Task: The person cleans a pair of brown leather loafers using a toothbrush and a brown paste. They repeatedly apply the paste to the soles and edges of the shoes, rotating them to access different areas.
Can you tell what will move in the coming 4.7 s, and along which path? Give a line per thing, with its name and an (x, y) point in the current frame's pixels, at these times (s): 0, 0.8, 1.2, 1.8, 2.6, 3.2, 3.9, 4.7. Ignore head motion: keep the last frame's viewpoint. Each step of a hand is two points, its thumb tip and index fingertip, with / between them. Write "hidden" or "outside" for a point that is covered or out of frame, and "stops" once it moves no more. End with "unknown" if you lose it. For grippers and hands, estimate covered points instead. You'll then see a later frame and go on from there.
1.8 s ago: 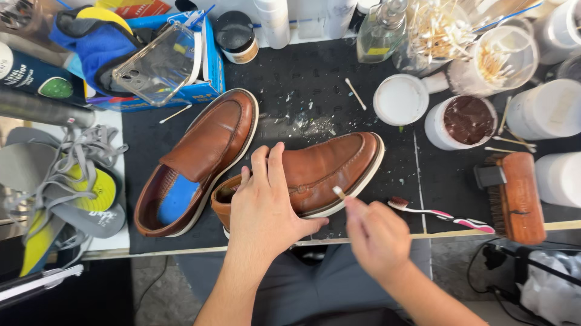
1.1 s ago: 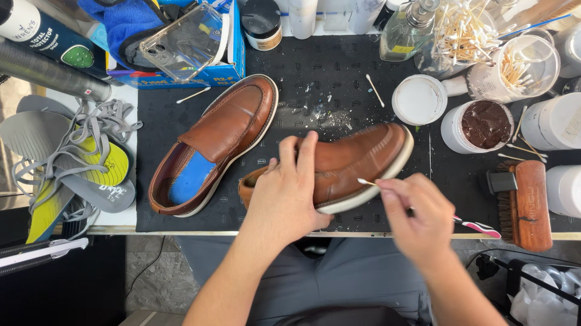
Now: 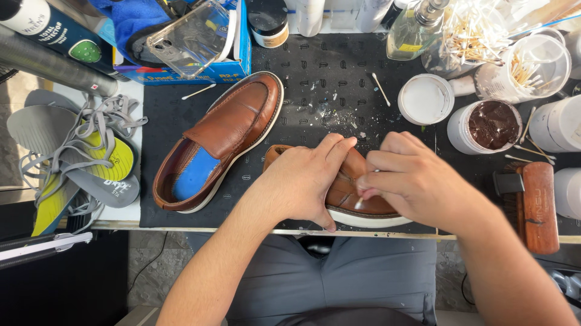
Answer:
brown leather loafer (right shoe): (347, 186) (344, 173) (346, 179) (343, 171) (340, 170) stops
pink and white toothbrush: (464, 219) (464, 219) (456, 216) (413, 207) (408, 209) (409, 207) (446, 182) (434, 172)
cotton swab: (365, 195) (505, 168) (477, 185) stops
left hand: (326, 234)/(350, 137) (341, 210)/(340, 140) (357, 210)/(350, 165) (331, 231)/(344, 135) (329, 236)/(340, 132) (333, 236)/(342, 134) (296, 241)/(239, 180) (264, 230)/(237, 190)
right hand: (372, 194)/(362, 191) (501, 164)/(504, 164) (438, 226)/(448, 209) (396, 211)/(397, 200) (392, 211)/(392, 202) (398, 212)/(397, 208) (434, 180)/(429, 180) (406, 175)/(432, 166)

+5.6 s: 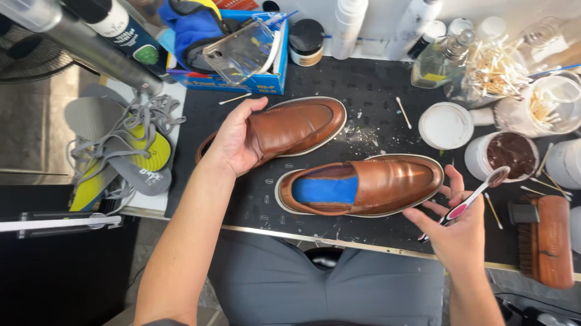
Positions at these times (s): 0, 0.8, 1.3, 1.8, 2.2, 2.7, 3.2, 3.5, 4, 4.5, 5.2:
brown leather loafer (right shoe): (361, 186) (354, 139) (344, 151) (344, 151) (344, 151) (344, 151) (344, 151) (344, 151) (344, 151) (353, 153) (371, 183)
brown leather loafer (left shoe): (277, 131) (190, 217) (309, 227) (330, 224) (333, 225) (332, 224) (332, 221) (288, 226) (249, 200) (243, 195) (243, 195)
pink and white toothbrush: (465, 204) (400, 153) (426, 216) (413, 224) (429, 223) (453, 217) (453, 211) (428, 214) (470, 202) (537, 213) (539, 206)
left hand: (263, 99)/(290, 107) (146, 266)/(212, 187) (316, 282)/(328, 232) (355, 276)/(358, 225) (356, 279)/(359, 224) (356, 284)/(355, 223) (354, 285)/(355, 230) (285, 211)/(300, 229) (251, 164)/(241, 184) (354, 154)/(334, 160) (368, 165)/(369, 161)
right hand: (410, 212)/(452, 195) (352, 177)/(434, 146) (391, 218)/(411, 217) (360, 222)/(412, 198) (383, 213)/(417, 220) (416, 202)/(435, 218) (417, 197)/(438, 210) (396, 207)/(414, 214) (455, 208)/(467, 186) (535, 229)/(546, 222) (538, 217)/(546, 208)

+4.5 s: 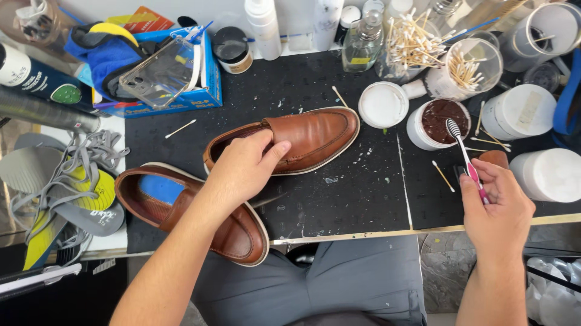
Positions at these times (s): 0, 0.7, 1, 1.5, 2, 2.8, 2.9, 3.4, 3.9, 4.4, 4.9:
brown leather loafer (right shoe): (289, 143) (313, 168) (313, 166) (311, 167) stops
pink and white toothbrush: (468, 161) (465, 155) (405, 184) (402, 180) (404, 181) (371, 202) (380, 199) (368, 194) (387, 188) (366, 206) (382, 198)
left hand: (287, 144)/(272, 154) (302, 153)/(305, 148) (297, 151)/(286, 162) (297, 152)/(288, 160) (298, 153)/(288, 161) (299, 154)/(289, 161) (299, 154)/(287, 163) (298, 151)/(292, 157) (297, 149)/(285, 160) (298, 148)/(287, 160) (293, 149)/(283, 162)
right hand: (468, 177)/(477, 168) (467, 166)/(472, 156) (411, 200)/(414, 183) (408, 194)/(409, 177) (399, 194)/(404, 183) (380, 208)/(385, 212) (380, 205)/(385, 206) (372, 204)/(377, 205) (380, 199)/(384, 195) (376, 217)/(379, 206) (383, 209)/(387, 205)

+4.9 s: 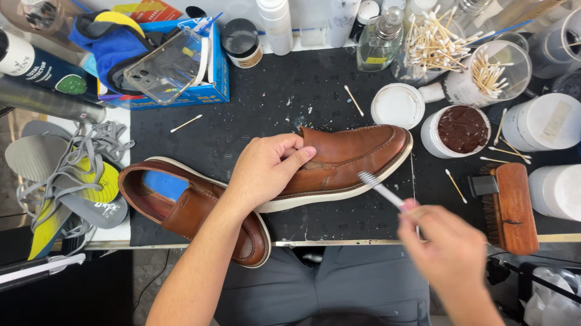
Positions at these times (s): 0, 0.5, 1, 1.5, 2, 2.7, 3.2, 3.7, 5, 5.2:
brown leather loafer (right shoe): (327, 167) (332, 169) (331, 175) (336, 175) (336, 179) (336, 179) (335, 172) (313, 162) (340, 155) (340, 155)
brown leather loafer (left shoe): (192, 209) (192, 209) (192, 209) (192, 209) (192, 203) (187, 185) stops
pink and white toothbrush: (402, 205) (398, 205) (423, 196) (403, 212) (487, 171) (497, 167) (494, 166) (524, 166) (515, 235) (504, 220)
white jar of brown paste: (457, 131) (457, 131) (457, 131) (457, 131) (457, 131) (457, 131) (457, 131) (457, 131) (431, 209) (427, 203)
left hand: (312, 150)/(301, 162) (315, 161)/(306, 166) (314, 174)/(305, 174) (329, 199)/(317, 192) (288, 237)/(268, 227) (297, 191)/(301, 186) (318, 172)/(333, 177) (297, 177)/(310, 168) (424, 236)/(433, 169) (422, 234)/(431, 166)
right hand: (403, 217)/(407, 213) (400, 211)/(406, 211) (420, 207)/(427, 201) (402, 224)/(409, 216) (489, 186)/(497, 177) (496, 176)/(504, 172) (493, 186)/(497, 176) (444, 167)/(502, 155) (420, 247)/(483, 221) (419, 240)/(474, 214)

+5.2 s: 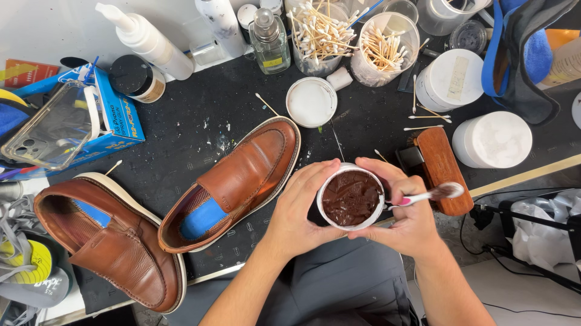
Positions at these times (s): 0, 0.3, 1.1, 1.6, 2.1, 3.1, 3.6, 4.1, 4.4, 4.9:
brown leather loafer (right shoe): (232, 185) (232, 185) (232, 185) (232, 185) (239, 184) (234, 189) (233, 193) (241, 198) (248, 196) (252, 167)
pink and white toothbrush: (421, 197) (398, 184) (430, 155) (360, 178) (307, 170) (295, 164) (307, 189) (313, 194) (374, 179) (415, 162)
white jar of brown paste: (350, 197) (343, 191) (356, 153) (359, 143) stops
left hand: (353, 230)/(337, 163) (349, 220)/(335, 161) (361, 189)/(327, 116) (243, 212)/(230, 214) (217, 175)/(240, 186) (228, 198)/(245, 208) (224, 192)/(242, 201) (275, 227)/(272, 219) (286, 220)/(273, 194) (290, 193)/(282, 185)
right hand: (352, 237)/(394, 198) (345, 225)/(382, 191) (418, 168)/(430, 158) (368, 190)/(368, 173) (315, 179)/(319, 177) (288, 183)/(292, 185) (309, 197)/(311, 195) (318, 203)/(317, 195) (381, 190)/(380, 173) (415, 174)/(422, 166)

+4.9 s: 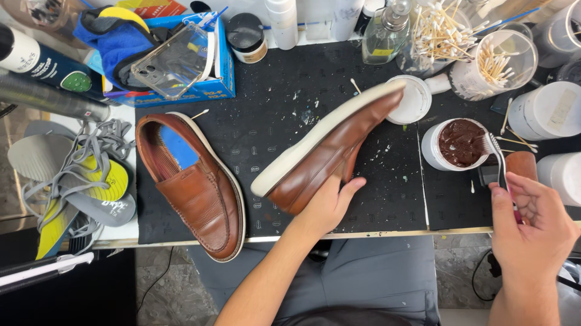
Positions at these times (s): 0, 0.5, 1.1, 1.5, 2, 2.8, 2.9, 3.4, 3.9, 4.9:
brown leather loafer (right shoe): (325, 148) (334, 140) (333, 144) (345, 142) (340, 136) (361, 135) (358, 130) (309, 121) (330, 116) (323, 117)
pink and white toothbrush: (504, 177) (520, 180) (493, 172) (505, 176) (443, 189) (425, 196) (427, 179) (418, 173) (518, 175) (494, 168)
left hand: (363, 180)/(348, 172) (306, 204)/(301, 192) (293, 188)/(286, 180) (339, 199)/(312, 147) (345, 201)/(290, 178) (367, 191)/(332, 120) (375, 186)/(320, 121) (325, 199)/(264, 162) (335, 194)/(289, 163) (341, 205)/(292, 167)
right hand: (502, 188)/(510, 182) (519, 192)/(525, 181) (497, 184)/(502, 171) (502, 184)/(509, 175) (447, 206)/(449, 187) (439, 196)/(444, 194) (433, 196)/(437, 194) (419, 189)/(427, 175) (518, 186)/(524, 175) (502, 184)/(504, 171)

